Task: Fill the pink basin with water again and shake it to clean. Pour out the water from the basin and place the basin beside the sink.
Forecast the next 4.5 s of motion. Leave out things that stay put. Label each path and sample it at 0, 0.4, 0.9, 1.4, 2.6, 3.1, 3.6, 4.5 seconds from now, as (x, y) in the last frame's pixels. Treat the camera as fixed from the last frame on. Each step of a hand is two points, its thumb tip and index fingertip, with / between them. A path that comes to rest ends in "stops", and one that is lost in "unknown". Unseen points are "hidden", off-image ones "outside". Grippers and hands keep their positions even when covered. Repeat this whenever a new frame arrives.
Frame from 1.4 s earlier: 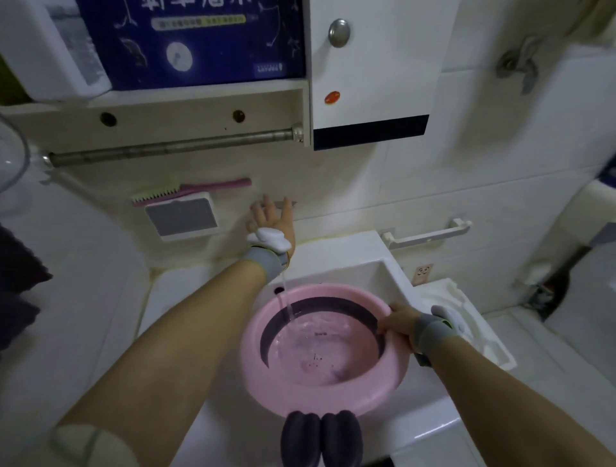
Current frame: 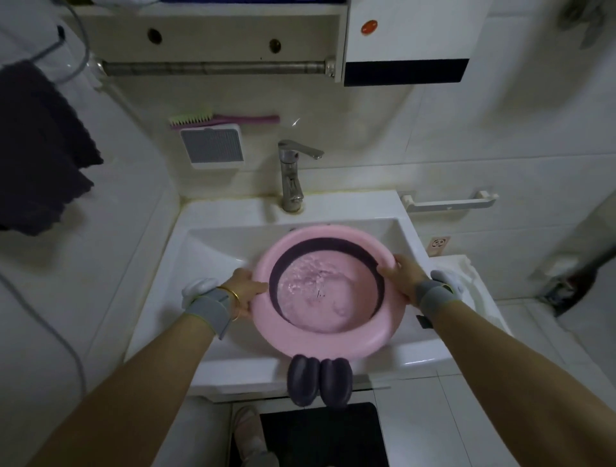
pink collapsible basin: (327, 292) (309, 285) (365, 260) (361, 254) (373, 240) (380, 225) (398, 209) (388, 212)
left hand: (267, 287)/(257, 281) (252, 267)/(243, 268) (282, 282)/(274, 284) (278, 275)/(272, 276) (314, 263)/(305, 269) (330, 266)/(314, 277) (335, 238)/(329, 246) (319, 230)/(305, 231)
right hand: (376, 266)/(381, 266) (359, 267)/(366, 278) (372, 200)/(378, 209) (336, 191)/(334, 189) (346, 188)/(347, 185) (402, 166)/(408, 169) (458, 199)/(458, 203) (438, 237)/(421, 243)

